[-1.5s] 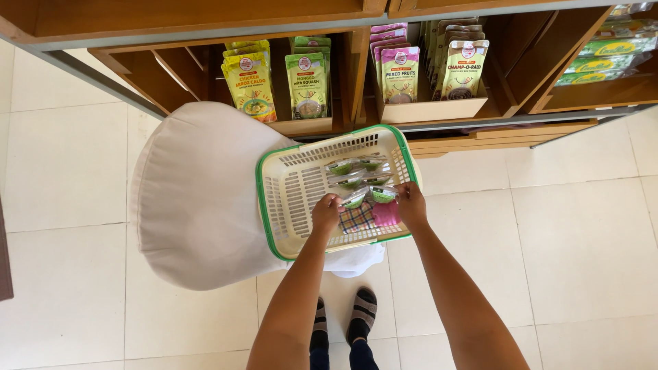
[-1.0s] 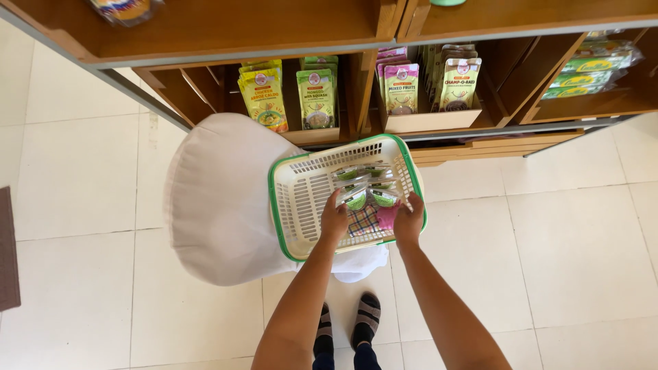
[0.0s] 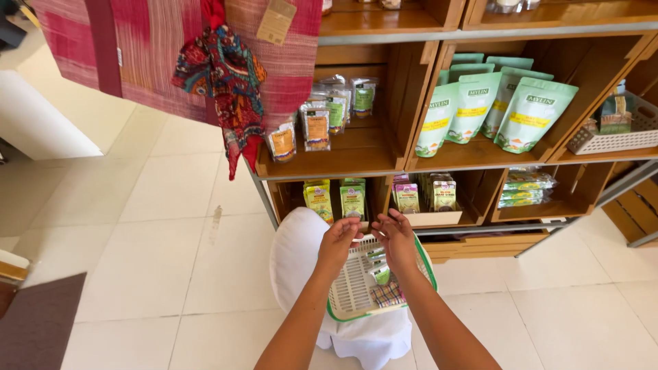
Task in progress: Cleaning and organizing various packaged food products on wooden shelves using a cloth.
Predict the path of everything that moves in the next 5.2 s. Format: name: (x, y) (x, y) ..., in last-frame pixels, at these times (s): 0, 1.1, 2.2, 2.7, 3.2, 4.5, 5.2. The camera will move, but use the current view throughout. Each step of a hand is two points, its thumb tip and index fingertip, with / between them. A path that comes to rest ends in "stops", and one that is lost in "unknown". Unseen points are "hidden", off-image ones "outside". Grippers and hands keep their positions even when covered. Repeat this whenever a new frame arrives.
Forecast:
green-label turmeric ginger packet: (335, 113) (333, 105) (365, 125) (393, 225) (380, 263) (361, 262) (360, 256)
green-label turmeric ginger packet: (341, 99) (341, 99) (364, 111) (395, 213) (401, 261) (363, 275) (362, 273)
left hand: (355, 225)/(359, 221) (337, 126)/(331, 116) (355, 130)/(345, 120) (379, 207)/(374, 198) (365, 251)/(366, 252) (351, 258)/(352, 260) (364, 235)/(366, 231)
right hand: (387, 223)/(391, 211) (347, 110)/(349, 105) (379, 108)/(377, 109) (411, 206)/(406, 208) (410, 252)/(410, 250) (373, 264)/(371, 262) (376, 233)/(374, 226)

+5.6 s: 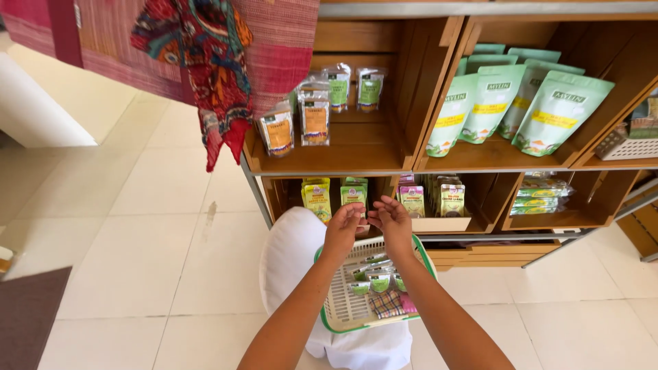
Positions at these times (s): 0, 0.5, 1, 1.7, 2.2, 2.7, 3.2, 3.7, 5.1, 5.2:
green-label turmeric ginger packet: (370, 89) (370, 89) (370, 89) (377, 84) (374, 91) (377, 88) (383, 102) (389, 110) (384, 285) (379, 290)
green-label turmeric ginger packet: (337, 87) (337, 87) (337, 87) (345, 81) (347, 87) (363, 81) (353, 79) (360, 89) (355, 306) (352, 307)
left hand: (358, 212)/(363, 206) (365, 173)/(371, 164) (359, 122)/(357, 111) (347, 99)/(333, 87) (356, 102)/(330, 84) (365, 101)/(361, 96) (365, 91)/(355, 88) (349, 91)/(350, 90) (345, 310)/(346, 310) (343, 311)/(344, 310)
right hand: (382, 207)/(382, 198) (382, 168)/(378, 162) (383, 117)/(385, 112) (382, 98)/(394, 92) (382, 92)/(385, 92) (383, 99)/(385, 104) (393, 113)/(389, 117) (400, 129)/(397, 134) (395, 294)/(394, 296) (389, 297)/(389, 299)

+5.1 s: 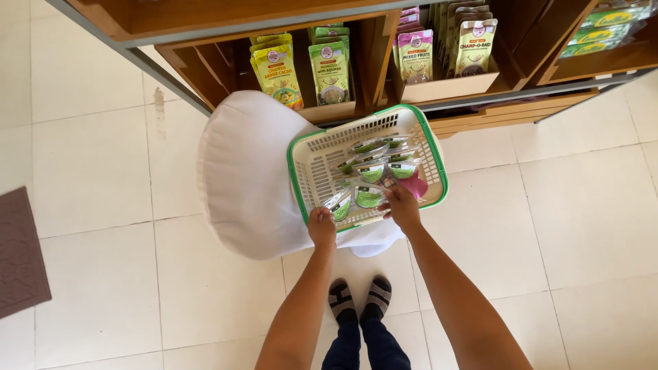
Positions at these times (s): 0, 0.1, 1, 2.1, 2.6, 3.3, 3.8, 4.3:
plaid cloth: hidden hidden (372, 191) (419, 236) (442, 219) (405, 19) outside outside
green-label turmeric ginger packet: (338, 206) (335, 206) (346, 189) stops
left hand: (327, 210)/(328, 210) (325, 209)/(326, 208) (341, 210)/(334, 196) (402, 245)/(404, 226) (417, 269)/(403, 211) (402, 55)/outside outside outside
right hand: (386, 191)/(385, 193) (379, 193)/(379, 195) (384, 199)/(381, 198) (479, 270)/(475, 240) (473, 203)/(472, 190) (421, 30)/(406, 27) outside outside

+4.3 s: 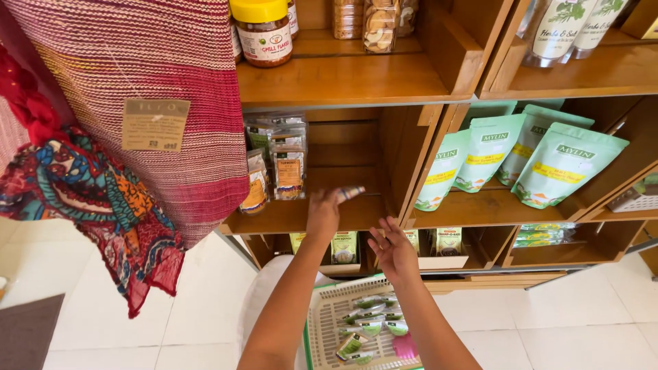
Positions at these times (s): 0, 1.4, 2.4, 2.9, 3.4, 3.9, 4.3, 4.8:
plaid cloth: (349, 193) (328, 160) (387, 172) (396, 127) (382, 141) (426, 138) (393, 201) (280, 216)
left hand: (334, 200)/(339, 190) (330, 176)/(334, 171) (373, 183)/(379, 181) (387, 156)/(386, 143) (380, 156)/(386, 150) (405, 176)/(413, 160) (373, 230)/(382, 219) (261, 240)/(268, 229)
right hand: (389, 232)/(388, 218) (383, 234)/(381, 218) (391, 237)/(385, 223) (411, 215)/(415, 192) (418, 213)/(419, 190) (428, 214)/(425, 196) (404, 237)/(404, 224) (340, 248)/(338, 233)

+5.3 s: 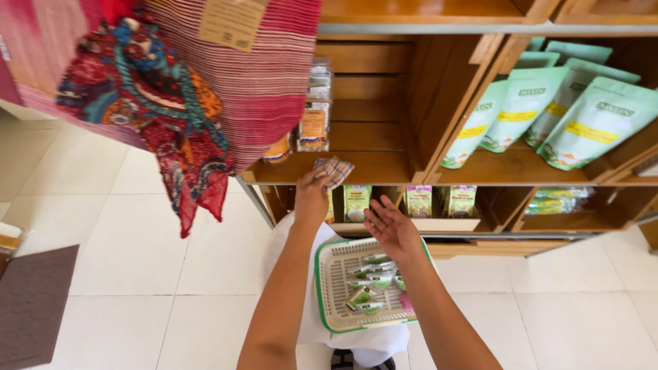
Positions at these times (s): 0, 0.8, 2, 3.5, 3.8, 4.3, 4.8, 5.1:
plaid cloth: (333, 171) (403, 165) (417, 181) stops
pink cloth: (406, 301) (406, 301) (406, 301) (461, 328) (437, 319) (449, 312) (465, 286) (497, 311)
green-label turmeric ginger packet: (370, 307) (370, 307) (370, 307) (451, 306) (470, 320) (519, 320) (491, 314) (500, 319)
left hand: (322, 189)/(330, 178) (396, 187)/(404, 173) (406, 310)/(400, 302) (461, 341)/(462, 316) (447, 328)/(434, 304) (449, 303)/(449, 285) (477, 300)/(473, 267) (495, 320)/(504, 289)
right hand: (387, 211)/(382, 198) (450, 234)/(443, 221) (432, 301)/(425, 296) (476, 306)/(471, 308) (528, 318)/(518, 319) (558, 334)/(544, 301) (497, 327)/(485, 300) (510, 332)/(495, 298)

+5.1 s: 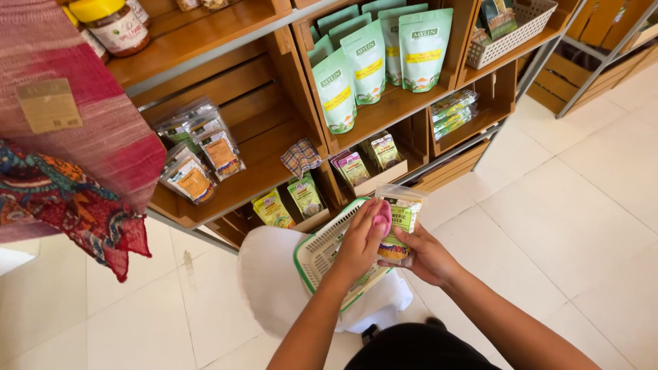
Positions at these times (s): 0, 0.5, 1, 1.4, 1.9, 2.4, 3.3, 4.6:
pink cloth: (381, 219) (400, 188) (422, 194) (391, 194) (419, 196) (409, 213) (395, 223) (377, 199)
green-label turmeric ginger packet: (398, 225) (411, 221) (420, 226) (420, 215) (419, 205) (405, 189) (398, 195) (409, 208)
left hand: (381, 225)/(380, 202) (411, 198)/(407, 182) (423, 201)/(426, 184) (397, 193)/(394, 182) (425, 203)/(422, 186) (418, 224)/(413, 202) (402, 229)/(390, 213) (381, 201)/(379, 191)
right hand: (400, 229)/(389, 212) (405, 234)/(395, 208) (415, 237)/(404, 213) (419, 225)/(405, 203) (440, 183)/(392, 195) (413, 184)/(385, 193) (405, 184)/(382, 196) (419, 189)/(387, 193)

